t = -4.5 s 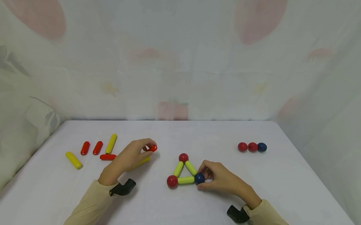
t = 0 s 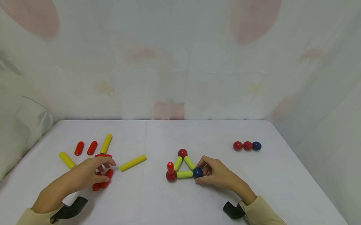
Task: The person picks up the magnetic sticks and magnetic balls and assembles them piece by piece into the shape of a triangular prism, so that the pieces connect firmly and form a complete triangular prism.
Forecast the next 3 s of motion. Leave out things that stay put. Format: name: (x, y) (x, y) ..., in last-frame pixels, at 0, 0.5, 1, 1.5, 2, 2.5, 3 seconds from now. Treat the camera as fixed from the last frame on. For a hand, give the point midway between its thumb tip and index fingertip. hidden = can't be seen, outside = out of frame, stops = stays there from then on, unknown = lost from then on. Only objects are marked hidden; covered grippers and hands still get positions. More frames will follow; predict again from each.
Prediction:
short red magnetic stick: (107, 178) (111, 173) (121, 165) (132, 162) (145, 158) (152, 156) (165, 160)
left hand: (108, 175) (111, 175) (120, 168) (132, 163) (144, 161) (150, 158) (164, 162)

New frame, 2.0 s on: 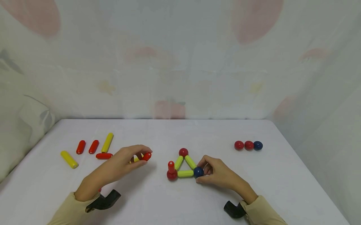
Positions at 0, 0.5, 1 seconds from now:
short red magnetic stick: (146, 157) (153, 155) (166, 159)
left hand: (145, 160) (151, 158) (165, 161)

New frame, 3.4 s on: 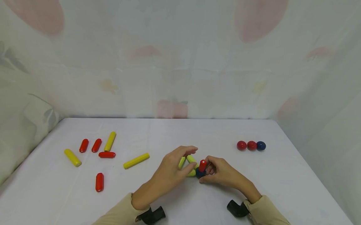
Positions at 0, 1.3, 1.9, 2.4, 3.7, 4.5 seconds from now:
red magnetic ball: (241, 146) hidden (242, 145) (238, 146) (218, 151) (204, 147)
left hand: (193, 158) (173, 177) stops
right hand: (198, 176) (222, 149) (233, 145) (235, 147) (212, 153) (198, 149)

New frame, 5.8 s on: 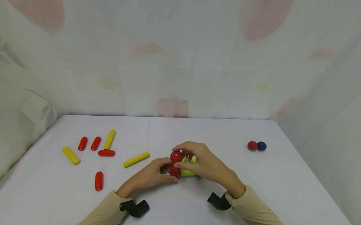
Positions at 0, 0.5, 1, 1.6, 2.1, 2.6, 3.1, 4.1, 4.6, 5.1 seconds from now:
red magnetic ball: (252, 146) (252, 146) (252, 146) (252, 146) (252, 146) (252, 146) (252, 146) (246, 146) (237, 142) (228, 139)
right hand: (170, 160) (170, 161) (183, 156) (197, 152) (211, 144) (223, 141) (235, 142) (239, 148) (231, 144) (222, 141)

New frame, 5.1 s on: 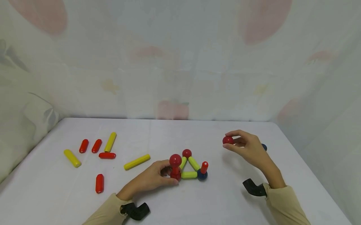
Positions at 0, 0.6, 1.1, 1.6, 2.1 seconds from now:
red magnetic ball: (228, 141) (219, 145) (209, 156) (207, 160) (207, 159)
right hand: (222, 143) (214, 147) (204, 158) (201, 162) (199, 167)

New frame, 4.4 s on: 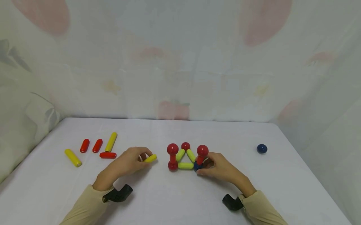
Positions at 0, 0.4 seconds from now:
long yellow magnetic stick: (146, 162) (155, 168)
left hand: (146, 163) (156, 169)

